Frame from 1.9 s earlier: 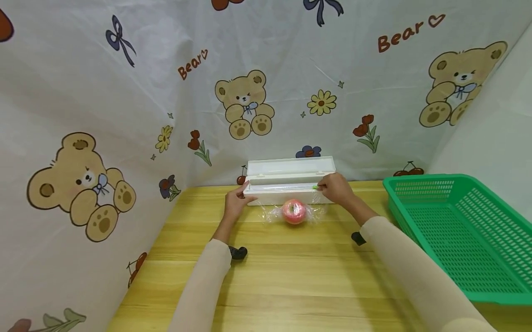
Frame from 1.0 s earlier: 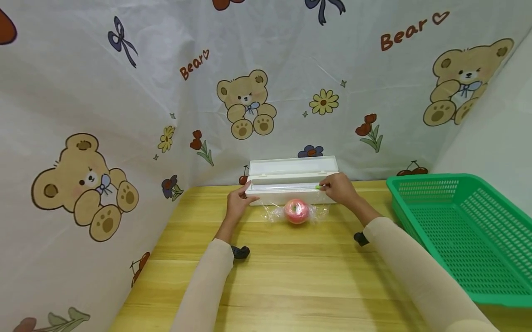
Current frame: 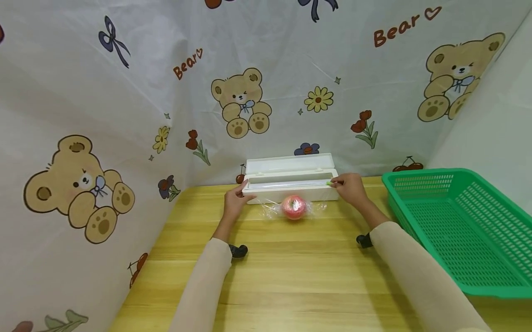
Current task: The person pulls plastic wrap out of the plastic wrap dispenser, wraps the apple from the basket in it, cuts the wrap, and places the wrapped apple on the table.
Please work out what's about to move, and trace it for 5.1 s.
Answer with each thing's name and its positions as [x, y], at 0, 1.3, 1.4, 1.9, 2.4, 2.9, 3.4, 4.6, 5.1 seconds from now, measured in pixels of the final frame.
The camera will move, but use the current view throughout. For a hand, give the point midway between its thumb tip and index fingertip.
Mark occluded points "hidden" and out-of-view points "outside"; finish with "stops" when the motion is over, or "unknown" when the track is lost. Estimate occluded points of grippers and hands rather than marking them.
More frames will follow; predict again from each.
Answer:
left hand: [255, 188] [254, 187] [254, 187] [254, 187] [255, 191] [255, 193] [258, 198] [279, 197] [293, 198]
right hand: [335, 183] [342, 181] [342, 182] [348, 182] [333, 193] [330, 194] [329, 197] [320, 196] [306, 200]

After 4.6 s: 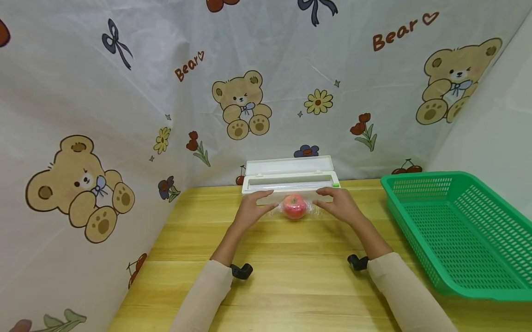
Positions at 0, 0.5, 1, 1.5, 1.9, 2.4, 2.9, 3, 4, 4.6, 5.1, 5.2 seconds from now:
red apple: [293, 207] [294, 206] [294, 206] [294, 206] [293, 207] [294, 206] [293, 203] [292, 202] [292, 200] [295, 197] stops
clear plastic wrap sheet: [292, 207] [294, 206] [294, 206] [294, 206] [293, 207] [294, 206] [293, 203] [292, 202] [292, 200] [295, 197] stops
left hand: [278, 199] [292, 199] [292, 202] [293, 205] [292, 206] [293, 207] [293, 203] [293, 203] [291, 201] [292, 194] stops
right hand: [319, 198] [305, 201] [302, 208] [299, 209] [298, 209] [300, 209] [301, 205] [300, 205] [300, 201] [304, 195] stops

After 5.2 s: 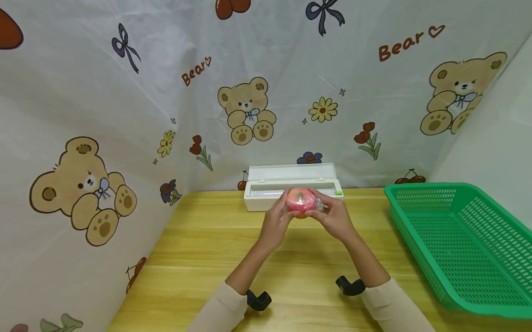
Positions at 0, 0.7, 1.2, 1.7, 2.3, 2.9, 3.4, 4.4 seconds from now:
red apple: [301, 201] [299, 203] [298, 203] [295, 205] stops
clear plastic wrap sheet: [301, 201] [299, 203] [298, 203] [295, 205] stops
left hand: [298, 200] [295, 196] [292, 196] [285, 194] [282, 198] [280, 196] [281, 199] [298, 199]
right hand: [311, 201] [309, 201] [309, 202] [305, 204] stops

